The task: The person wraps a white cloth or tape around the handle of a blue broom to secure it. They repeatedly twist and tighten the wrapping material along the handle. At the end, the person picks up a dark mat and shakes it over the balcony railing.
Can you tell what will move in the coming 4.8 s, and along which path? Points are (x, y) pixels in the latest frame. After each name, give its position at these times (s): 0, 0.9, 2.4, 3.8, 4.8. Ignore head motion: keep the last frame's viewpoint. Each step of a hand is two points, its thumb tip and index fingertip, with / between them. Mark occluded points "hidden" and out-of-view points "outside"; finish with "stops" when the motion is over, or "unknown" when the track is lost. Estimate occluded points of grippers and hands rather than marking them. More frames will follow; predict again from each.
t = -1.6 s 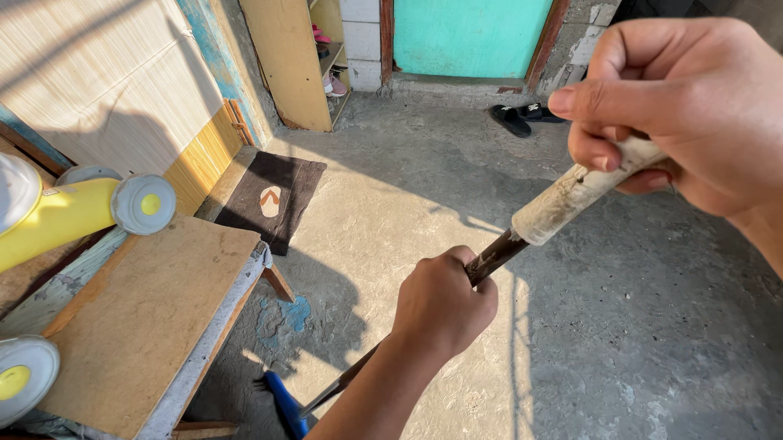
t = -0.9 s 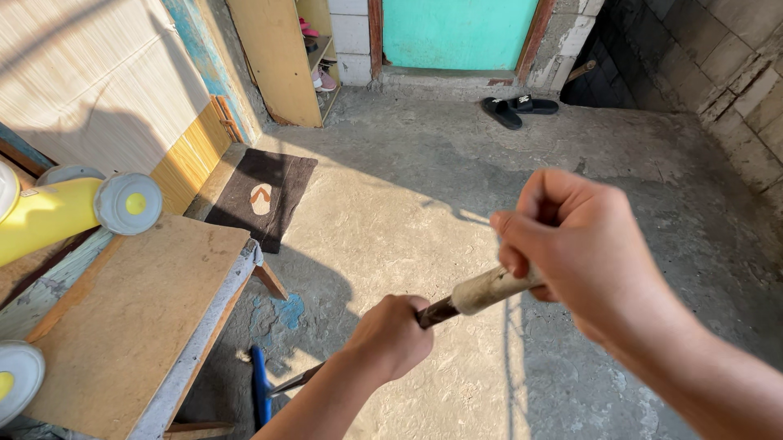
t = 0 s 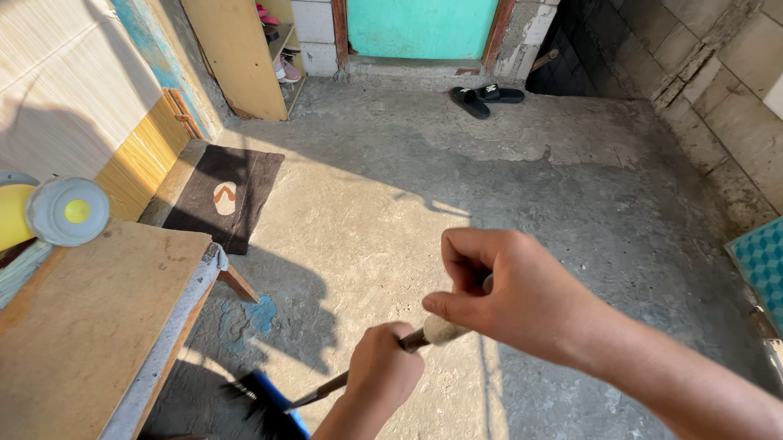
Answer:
blue broom with long handle: (355, 372) (385, 341) (272, 250) (425, 204) (426, 311)
left hand: (407, 350)/(409, 363) (423, 303)/(431, 316) (343, 266)/(341, 279) (507, 222)/(488, 233) (443, 330)/(441, 341)
right hand: (423, 302)/(476, 298) (432, 248)/(493, 229) (325, 182)/(356, 188) (633, 28)/(633, 63) (529, 229)/(542, 258)

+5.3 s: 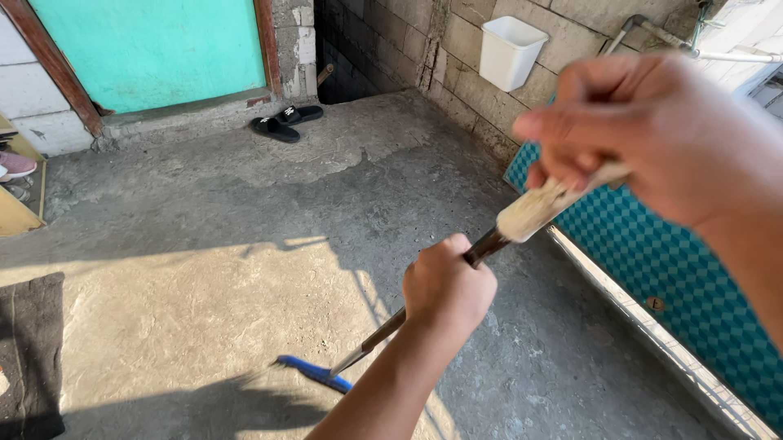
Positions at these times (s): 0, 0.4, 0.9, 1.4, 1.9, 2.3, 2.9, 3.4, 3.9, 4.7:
blue broom with long handle: (406, 313) (367, 381) (459, 303) (439, 280) (398, 324) (383, 278) (440, 293) (486, 329) (515, 353) (560, 295)
left hand: (469, 268)/(472, 279) (407, 356)/(409, 365) (507, 266)/(508, 281) (469, 264)/(473, 269) (424, 323)/(426, 338) (471, 260)/(473, 274) (505, 291)/(509, 304) (529, 334)/(526, 341) (589, 335)/(577, 352) (599, 304)/(594, 309)
right hand: (522, 136)/(569, 169) (422, 263)/(461, 274) (598, 102)/(635, 143) (481, 228)/(531, 236) (429, 229)/(477, 249) (519, 146)/(550, 186) (547, 231)/(594, 271) (530, 316)/(612, 336) (673, 261)/(733, 298) (679, 251)/(743, 280)

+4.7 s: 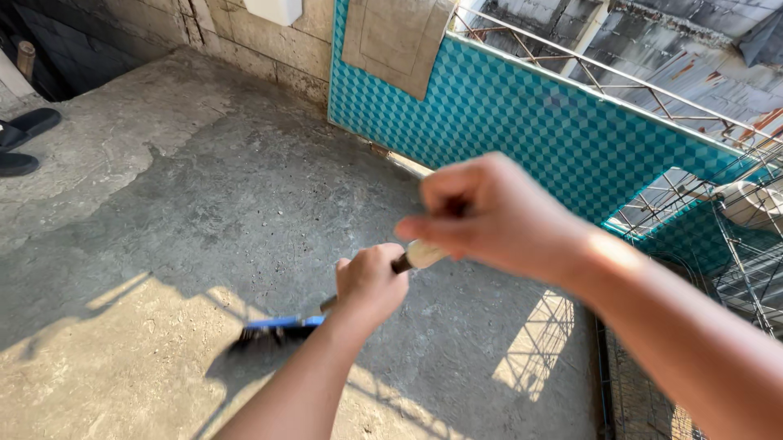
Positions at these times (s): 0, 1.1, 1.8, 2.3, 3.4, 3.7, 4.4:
blue broom with long handle: (349, 295) (383, 256) (373, 257) (384, 235) (421, 222) (408, 262) (384, 175)
left hand: (403, 264)/(402, 270) (429, 227)/(430, 231) (412, 246)/(420, 249) (438, 228)/(440, 233) (458, 226)/(463, 234) (457, 251)/(463, 251) (430, 169)/(433, 176)
right hand: (406, 229)/(460, 239) (485, 101)/(512, 134) (473, 158)/(496, 184) (525, 155)/(542, 189) (517, 183)/(542, 213) (527, 163)/(565, 192) (471, 66)/(494, 89)

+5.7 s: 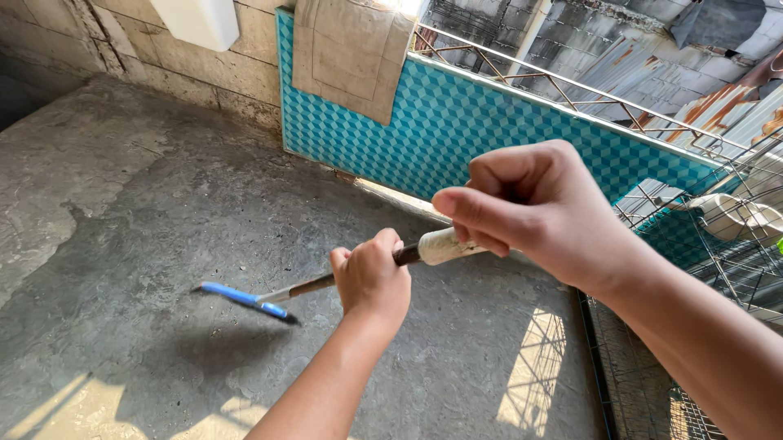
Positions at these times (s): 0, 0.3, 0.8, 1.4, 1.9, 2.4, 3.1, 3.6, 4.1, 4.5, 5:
blue broom with long handle: (340, 277) (336, 276) (339, 276) (352, 293) (356, 289) (349, 287) (275, 355) (265, 362) (254, 360) (270, 351) (317, 400)
left hand: (395, 249)/(398, 261) (385, 255)/(389, 265) (394, 246)/(399, 261) (411, 246)/(417, 256) (418, 235)/(418, 258) (422, 238)/(422, 250) (340, 304)/(343, 314) (339, 297)/(340, 312) (328, 289)/(330, 307) (333, 284)/(337, 302) (381, 304)/(382, 313)
right hand: (436, 209)/(487, 243) (418, 226)/(472, 252) (428, 211)/(479, 239) (456, 149)/(500, 194) (456, 156)/(518, 202) (474, 147)/(500, 193) (363, 301)/(427, 344) (354, 285)/(411, 322) (336, 270)/(399, 303) (336, 278)/(400, 295) (373, 253)/(425, 272)

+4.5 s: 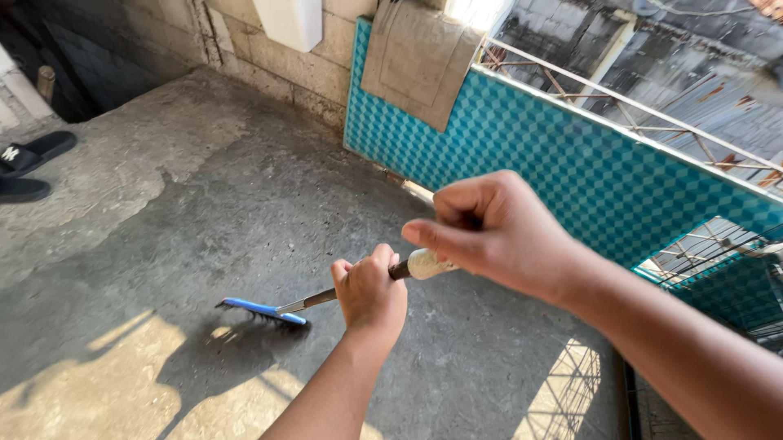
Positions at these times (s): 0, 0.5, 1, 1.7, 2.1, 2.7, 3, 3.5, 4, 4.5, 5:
blue broom with long handle: (343, 291) (376, 339) (410, 253) (480, 236) (527, 315) (468, 232) (423, 335) (359, 429) outside outside outside
left hand: (395, 252)/(395, 270) (435, 278)/(434, 287) (477, 195)/(473, 218) (552, 217)/(544, 223) (580, 291)/(572, 295) (541, 208)/(527, 215) (454, 292)/(448, 307) (417, 330)/(418, 344) outside outside outside
right hand: (416, 227)/(469, 248) (451, 210)/(493, 231) (552, 28)/(580, 78) (689, 86)/(693, 131) (667, 175)/(682, 207) (725, 78)/(727, 108) (545, 123)/(552, 158) (419, 269)/(461, 319) (406, 234)/(454, 326) unknown

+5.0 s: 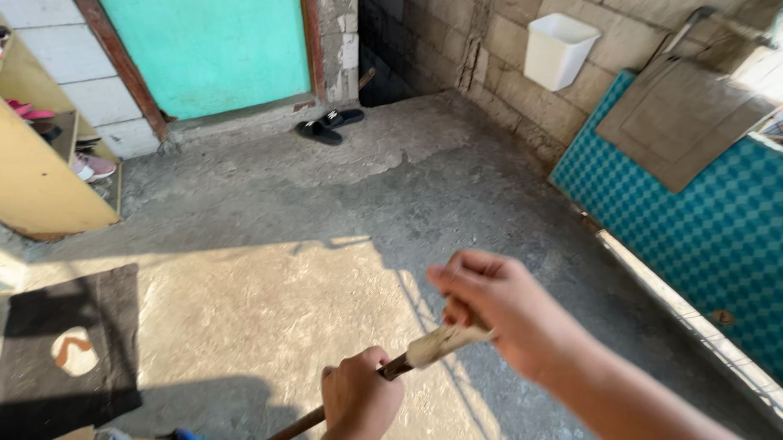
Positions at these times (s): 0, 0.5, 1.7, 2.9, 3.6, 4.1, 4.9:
blue broom with long handle: (330, 409) (389, 317) (180, 358) (259, 262) (319, 260) (314, 353) (441, 319)
left hand: (395, 367)/(396, 376) (447, 278)/(442, 299) (261, 339)/(265, 350) (344, 248)/(345, 261) (384, 254)/(382, 268) (376, 338)/(379, 353) (489, 298)/(496, 303)
right hand: (432, 279)/(438, 289) (506, 131)/(523, 168) (234, 251)/(253, 274) (312, 99)/(334, 145) (342, 177)/(366, 204) (380, 259)/(401, 286) (553, 185)/(568, 218)

